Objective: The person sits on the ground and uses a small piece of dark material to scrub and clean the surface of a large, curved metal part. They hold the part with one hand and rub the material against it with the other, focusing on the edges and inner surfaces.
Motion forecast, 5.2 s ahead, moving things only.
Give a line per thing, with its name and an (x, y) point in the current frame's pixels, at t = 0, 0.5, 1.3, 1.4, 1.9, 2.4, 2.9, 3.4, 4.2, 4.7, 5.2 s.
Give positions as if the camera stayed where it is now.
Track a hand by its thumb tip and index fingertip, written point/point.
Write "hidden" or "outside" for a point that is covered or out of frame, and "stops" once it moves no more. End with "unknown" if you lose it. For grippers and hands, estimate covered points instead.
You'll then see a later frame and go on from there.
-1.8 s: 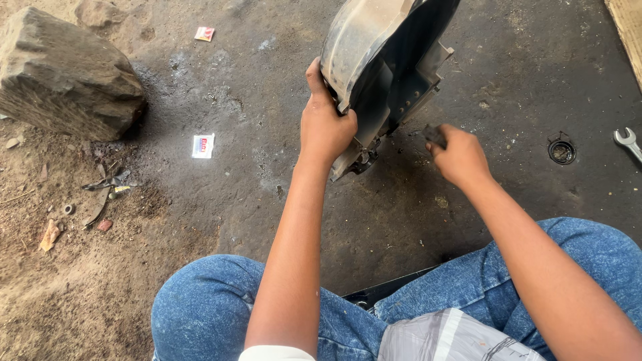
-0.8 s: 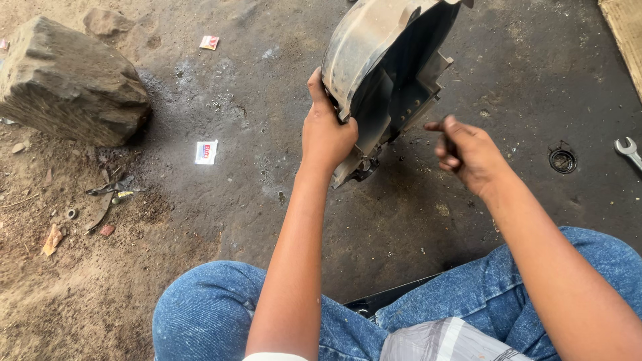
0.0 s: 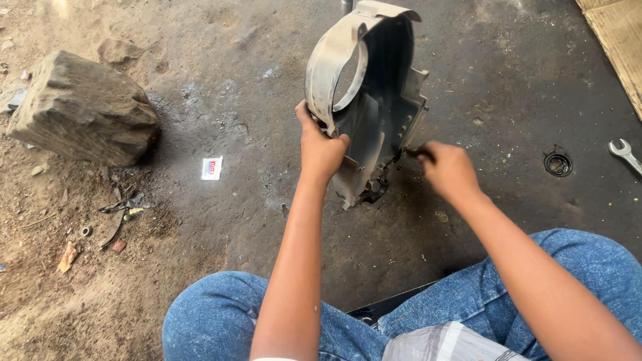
large curved metal cover: (368, 98) (389, 101) (392, 103) stops
small dark scrubbing piece: (417, 152) (410, 159) (391, 169) (391, 170) (411, 159) (401, 166) (401, 169) (412, 164) (405, 165) stops
left hand: (342, 136)/(308, 98) (362, 145)/(326, 97) (366, 146)/(331, 97) stops
right hand: (421, 157)/(423, 150) (418, 172)/(417, 155) (392, 174)/(396, 161) (390, 171)/(395, 159) (399, 165)/(406, 157) (396, 169)/(403, 156) (397, 172)/(401, 156) (402, 169)/(408, 156) (401, 167)/(408, 159) (407, 169)/(409, 162) (411, 173)/(405, 161)

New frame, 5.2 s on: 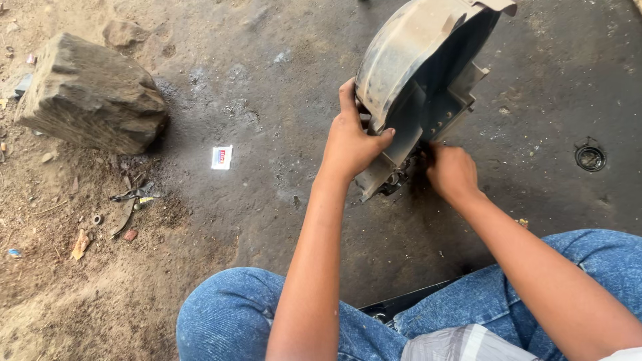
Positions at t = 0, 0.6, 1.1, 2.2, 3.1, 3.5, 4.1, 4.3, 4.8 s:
small dark scrubbing piece: (428, 155) (431, 153) (423, 158) (432, 154) (428, 156) (423, 156) (418, 164) (424, 160) (414, 168)
right hand: (433, 161)/(427, 147) (431, 154)/(429, 149) (428, 162)/(423, 153) (423, 154)/(424, 146) (424, 157)/(424, 151) (416, 156)/(414, 147) (415, 160)/(416, 151) (418, 165)/(417, 153) (410, 165)/(412, 163)

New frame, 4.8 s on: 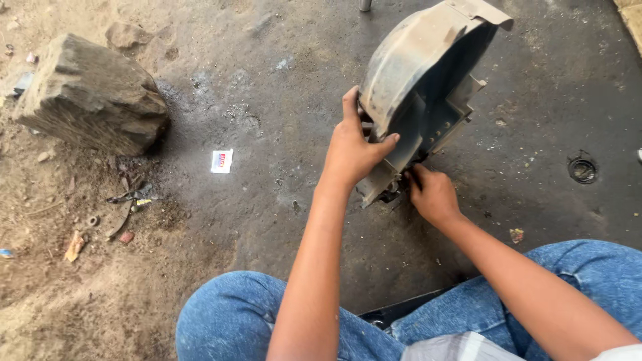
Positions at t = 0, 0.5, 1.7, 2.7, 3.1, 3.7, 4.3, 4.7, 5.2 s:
large curved metal cover: (424, 94) (425, 96) (481, 98) (453, 85) (451, 85) (438, 79) (417, 76) (381, 77) (364, 104)
small dark scrubbing piece: (413, 175) (429, 166) hidden (413, 181) (410, 182) (438, 166) (417, 188) (431, 175) (438, 160)
left hand: (397, 138)/(356, 85) (396, 140)/(356, 86) (399, 133)/(407, 69) (398, 132)/(378, 75) (396, 134)/(377, 76) (391, 130)/(363, 73) (385, 122)/(351, 69) (367, 119)/(323, 80) (356, 142)/(316, 113)
right hand: (410, 173)/(412, 171) (418, 166)/(417, 162) (503, 114)/(501, 103) (409, 186)/(413, 177) (407, 188)/(411, 176) (427, 174)/(429, 164) (419, 198)/(423, 190) (420, 187)/(429, 180) (440, 160)/(445, 170)

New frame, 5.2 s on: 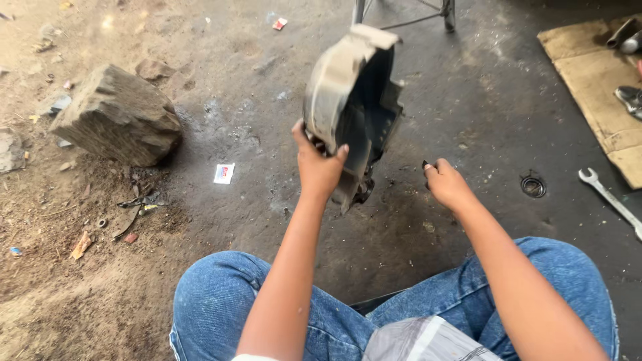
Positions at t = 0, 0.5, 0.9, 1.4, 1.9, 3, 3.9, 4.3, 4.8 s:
large curved metal cover: (353, 112) (373, 138) (401, 107) (396, 106) (398, 102) (395, 107) stops
small dark scrubbing piece: (426, 165) (415, 201) (416, 171) (412, 175) (403, 180) (405, 183) (407, 188) (403, 184) (409, 174)
left hand: (346, 148)/(307, 120) (355, 166)/(323, 134) (363, 143)/(337, 99) stops
right hand: (428, 165)/(432, 175) (413, 205)/(411, 200) (422, 179)/(419, 172) (411, 181)/(409, 174) (411, 187)/(405, 179) (403, 183)/(407, 174) (402, 186)/(405, 181) (397, 186)/(410, 177) (406, 182)/(411, 179)

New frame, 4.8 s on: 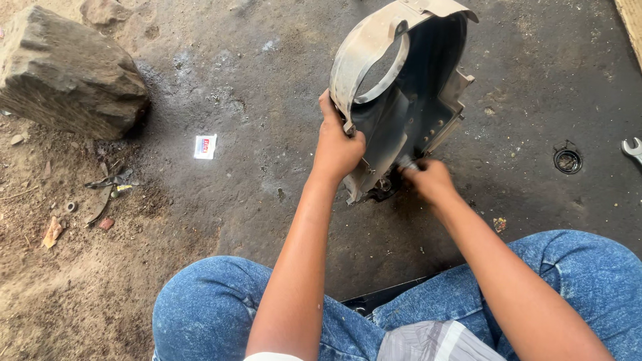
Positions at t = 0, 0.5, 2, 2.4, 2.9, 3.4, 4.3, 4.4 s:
small dark scrubbing piece: (407, 163) (388, 201) (403, 169) (407, 170) (405, 170) (425, 152) (421, 149) (420, 150)
right hand: (404, 171)/(410, 168) (392, 203)/(395, 206) (401, 163)/(402, 168) (404, 174)/(404, 174) (410, 171)/(406, 168) (419, 151)/(419, 159) (409, 153)/(411, 161) (400, 164)/(405, 168)

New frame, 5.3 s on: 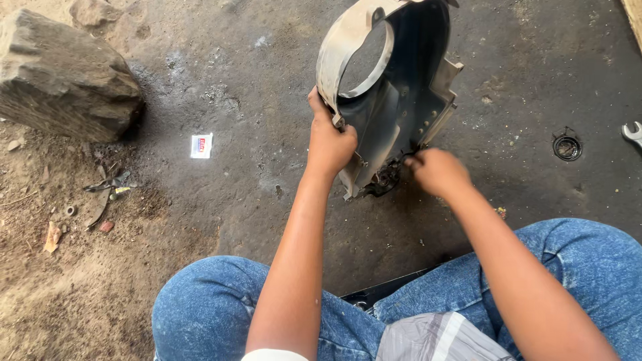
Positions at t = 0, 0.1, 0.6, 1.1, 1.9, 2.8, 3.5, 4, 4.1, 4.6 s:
small dark scrubbing piece: (410, 157) (417, 151) (409, 155) (405, 154) (451, 132) (390, 172) (410, 152) (396, 170) (390, 178) (385, 172)
right hand: (405, 162)/(411, 162) (416, 154)/(420, 158) (402, 157)/(412, 151) (401, 157)/(408, 148) (434, 139)/(436, 134) (385, 172)/(390, 168) (401, 154)/(404, 155) (396, 163)/(397, 165) (388, 175)/(392, 171) (385, 170)/(387, 175)

